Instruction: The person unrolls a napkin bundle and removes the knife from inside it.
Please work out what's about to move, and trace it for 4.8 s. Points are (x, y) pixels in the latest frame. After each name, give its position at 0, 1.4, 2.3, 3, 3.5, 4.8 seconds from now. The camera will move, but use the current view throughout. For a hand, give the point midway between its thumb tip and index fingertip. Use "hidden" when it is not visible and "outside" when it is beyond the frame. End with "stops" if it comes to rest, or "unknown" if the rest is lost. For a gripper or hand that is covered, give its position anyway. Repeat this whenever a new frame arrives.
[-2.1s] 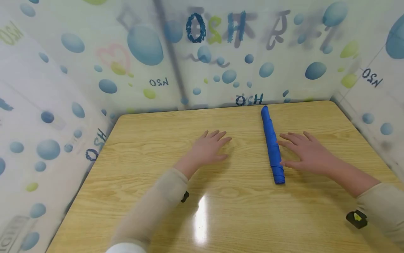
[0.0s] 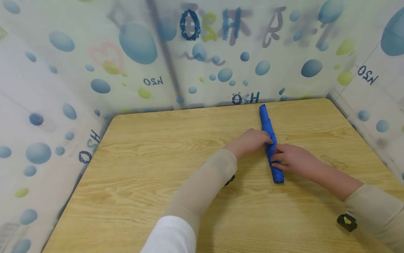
blue cloth napkin: (271, 144) (275, 145) (277, 145) (276, 145) (277, 147) (278, 149)
right hand: (270, 166) (281, 163) (274, 165) (278, 164) (287, 163) (287, 158)

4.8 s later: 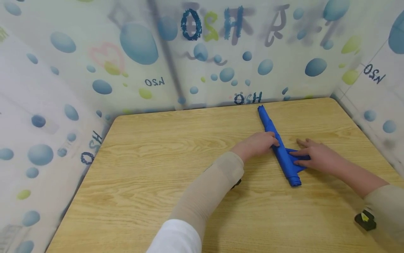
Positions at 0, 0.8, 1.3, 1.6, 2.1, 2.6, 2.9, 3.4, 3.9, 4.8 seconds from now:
blue cloth napkin: (282, 150) (278, 144) (277, 145) (276, 145) (271, 149) (270, 151) (270, 151) (271, 152) (269, 152) (263, 153)
left hand: (273, 148) (293, 171) (290, 176) (286, 178) (276, 178) (266, 178) (262, 176) (261, 173) (259, 173) (248, 167)
right hand: (290, 160) (292, 161) (291, 161) (290, 160) (289, 161) (288, 166) (288, 170) (281, 164) (278, 167) unknown

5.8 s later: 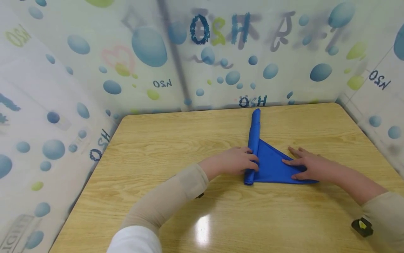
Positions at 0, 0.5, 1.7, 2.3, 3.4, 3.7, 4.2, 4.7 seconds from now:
blue cloth napkin: (263, 155) (260, 155) (256, 155) (253, 154) (248, 153) (247, 153) (245, 152) (242, 152)
left hand: (249, 171) (243, 170) (239, 175) (232, 174) (223, 174) (219, 174) (216, 175) (210, 175)

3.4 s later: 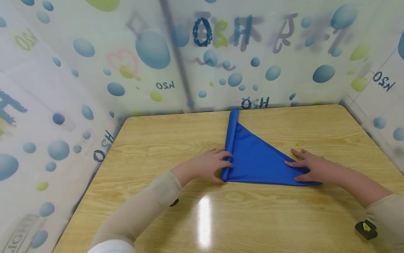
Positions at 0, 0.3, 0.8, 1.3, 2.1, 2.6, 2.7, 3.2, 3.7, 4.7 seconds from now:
blue cloth napkin: (251, 155) (249, 154) (247, 153) (245, 153) (243, 152) (240, 152) (240, 153) (238, 153) (237, 153) (234, 153)
left hand: (225, 175) (221, 176) (218, 176) (212, 176) (208, 175) (203, 175) (202, 174) (200, 174) (197, 174) (189, 173)

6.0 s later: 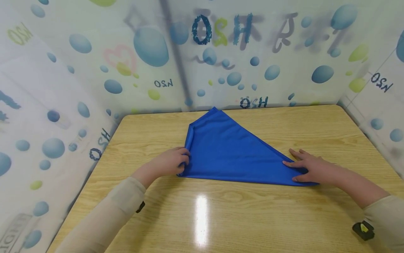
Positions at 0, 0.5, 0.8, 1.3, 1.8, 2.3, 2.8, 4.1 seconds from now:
iridescent table knife: hidden (191, 131) (190, 131) (185, 129) (182, 132) (181, 133) (178, 133) (174, 135)
left hand: (181, 165) (181, 166) (178, 166) (174, 166) (174, 164) (171, 165) (167, 163) (163, 166)

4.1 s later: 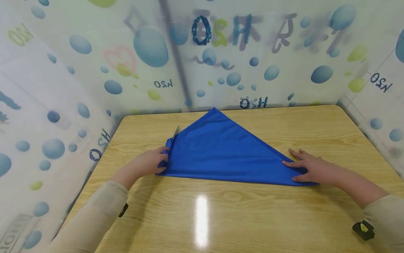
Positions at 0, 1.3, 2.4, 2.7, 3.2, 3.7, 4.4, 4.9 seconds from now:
iridescent table knife: (174, 136) (168, 139) (163, 142) (162, 142) (162, 143) (156, 144) (156, 144) (152, 145)
left hand: (163, 166) (157, 166) (151, 166) (150, 167) (148, 165) (144, 163) (144, 162) (139, 160)

